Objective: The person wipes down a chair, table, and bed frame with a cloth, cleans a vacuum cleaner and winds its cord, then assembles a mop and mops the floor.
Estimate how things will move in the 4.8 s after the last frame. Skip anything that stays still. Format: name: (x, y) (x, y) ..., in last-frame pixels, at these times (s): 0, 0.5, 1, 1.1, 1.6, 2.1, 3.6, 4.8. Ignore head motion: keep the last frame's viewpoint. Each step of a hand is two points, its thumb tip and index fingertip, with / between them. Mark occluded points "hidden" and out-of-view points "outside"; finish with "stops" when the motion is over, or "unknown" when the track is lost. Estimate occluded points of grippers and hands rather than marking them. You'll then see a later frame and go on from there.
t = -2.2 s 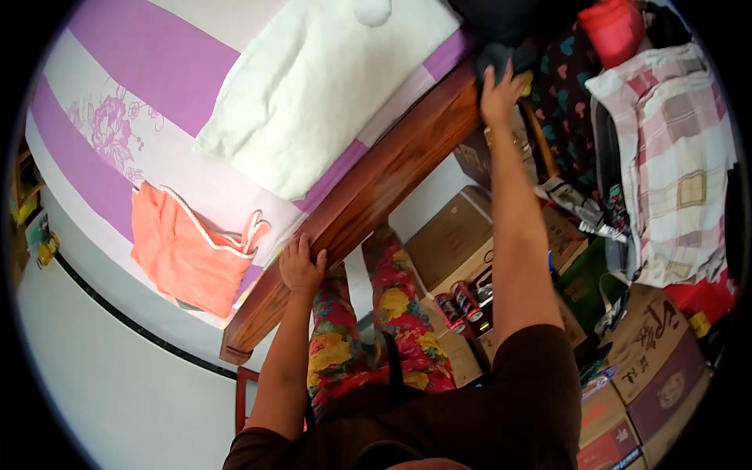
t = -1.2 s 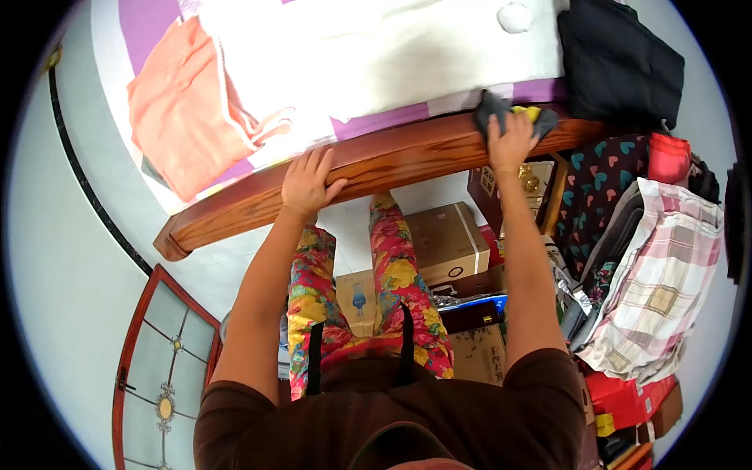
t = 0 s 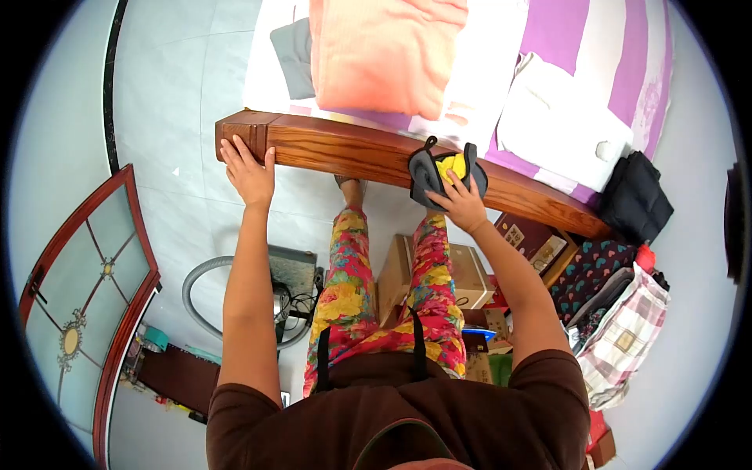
gray and yellow cleaning cloth: (447, 172) (304, 147) (388, 153) (428, 161) (323, 128) (509, 176) (502, 219) (312, 156)
left hand: (271, 148)/(235, 136) (260, 150)/(234, 136) (258, 156)/(236, 138) (256, 156)/(235, 138) (261, 156)/(239, 138) (266, 154)/(239, 137) (438, 166)/(441, 140) (294, 287)/(297, 284)
right hand: (444, 205)/(426, 192) (304, 184)/(281, 170) (383, 197)/(367, 171) (412, 195)/(413, 170) (293, 146)/(302, 124) (494, 183)/(509, 172) (526, 210)/(512, 193) (329, 181)/(312, 176)

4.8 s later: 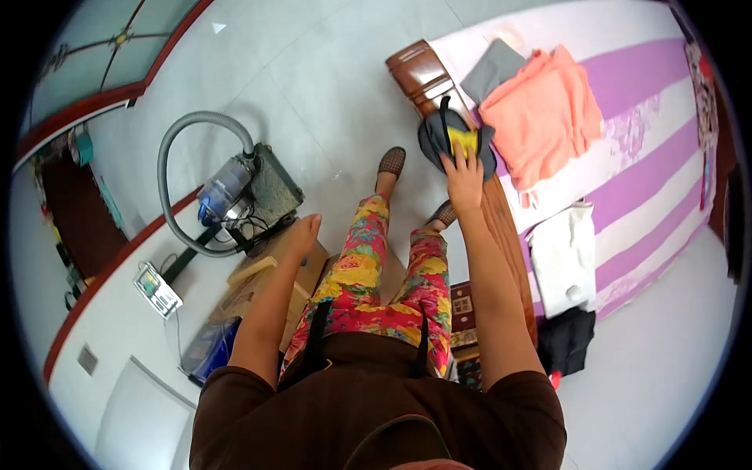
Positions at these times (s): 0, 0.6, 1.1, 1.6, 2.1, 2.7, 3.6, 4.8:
gray and yellow cleaning cloth: (456, 141) (411, 78) (384, 89) (373, 62) stops
flat mop with white and steel handle: hidden hidden hidden (169, 218) (169, 218) (169, 218) (169, 218) (168, 242)
left hand: (319, 217)/(316, 215) (315, 276)/(320, 273) (263, 295)/(272, 294) (174, 197)/(185, 196) (150, 172)/(158, 173) (91, 190)/(97, 193) (82, 291)/(95, 295) (112, 318)/(119, 311)
right hand: (452, 169)/(444, 153) (415, 121)/(408, 90) (403, 126)/(397, 100) (426, 77)/(430, 65) outside outside (153, 41)/(153, 43) (116, 75)/(122, 71)

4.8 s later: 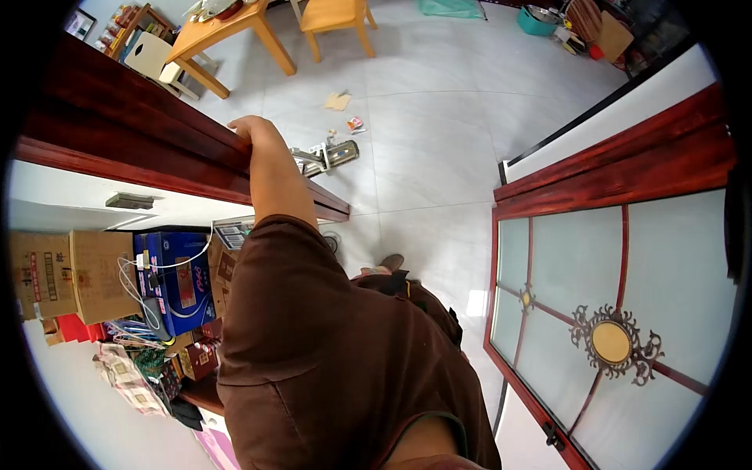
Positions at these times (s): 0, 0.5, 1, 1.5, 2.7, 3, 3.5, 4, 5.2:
flat mop with white and steel handle: (315, 157) (283, 109) (393, 188) (422, 223) (427, 230) (425, 249) (412, 353) (346, 411) (360, 406)
left hand: (228, 125)/(237, 139) (288, 93)/(287, 99) (420, 204)/(418, 198) (454, 251)/(458, 245) (457, 274)/(461, 276) (446, 291)/(448, 289) (436, 417)/(441, 412) (367, 465)/(371, 464) (373, 466)/(370, 468)
right hand: (450, 353)/(452, 348) (465, 333)/(468, 327) (499, 252)/(521, 231) (526, 315)/(544, 310) (491, 398)/(511, 397) (474, 409)/(491, 412) outside outside outside

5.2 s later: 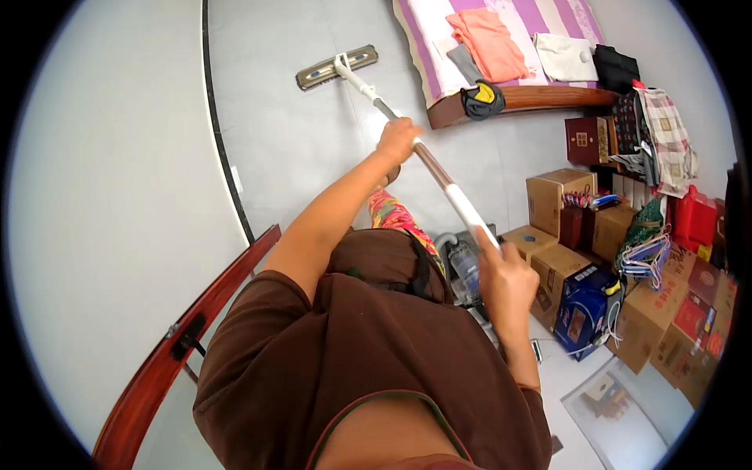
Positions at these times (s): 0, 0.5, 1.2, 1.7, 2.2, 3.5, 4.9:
flat mop with white and steel handle: (414, 143) (432, 83) (472, 51) outside outside (449, 14) outside
left hand: (414, 145)/(418, 136) (431, 107)/(434, 103) (500, 107)/(504, 106) (435, 13)/(440, 10) outside (474, 69)/(473, 64) outside
right hand: (491, 256)/(484, 228) (522, 173)/(521, 146) (612, 160)/(618, 128) (483, 8)/outside outside (561, 86)/(569, 53) outside

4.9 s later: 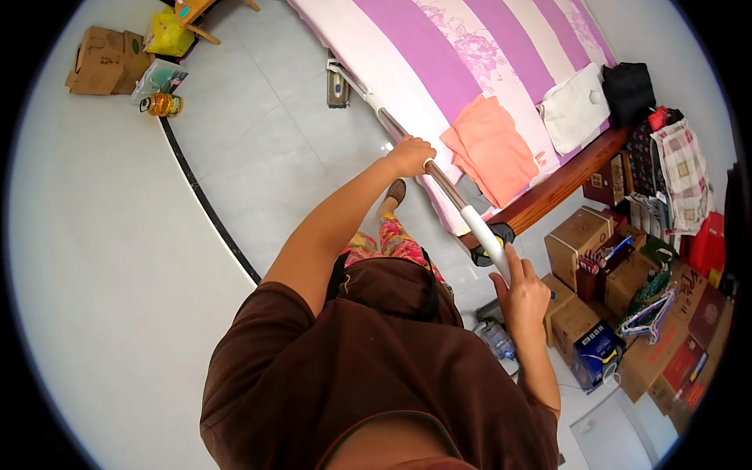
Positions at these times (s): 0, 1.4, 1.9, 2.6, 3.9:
flat mop with white and steel handle: (425, 162) (302, 148) (373, 146) (273, 55) (247, 144)
left hand: (425, 169)/(425, 163) (325, 160)/(322, 155) (411, 192)/(416, 186) (302, 63)/(302, 57) (311, 157)/(304, 152)
right hand: (494, 279)/(509, 246) (410, 206)/(397, 164) (512, 343)/(521, 297) (296, 102)/(285, 76) (321, 216)/(290, 174)

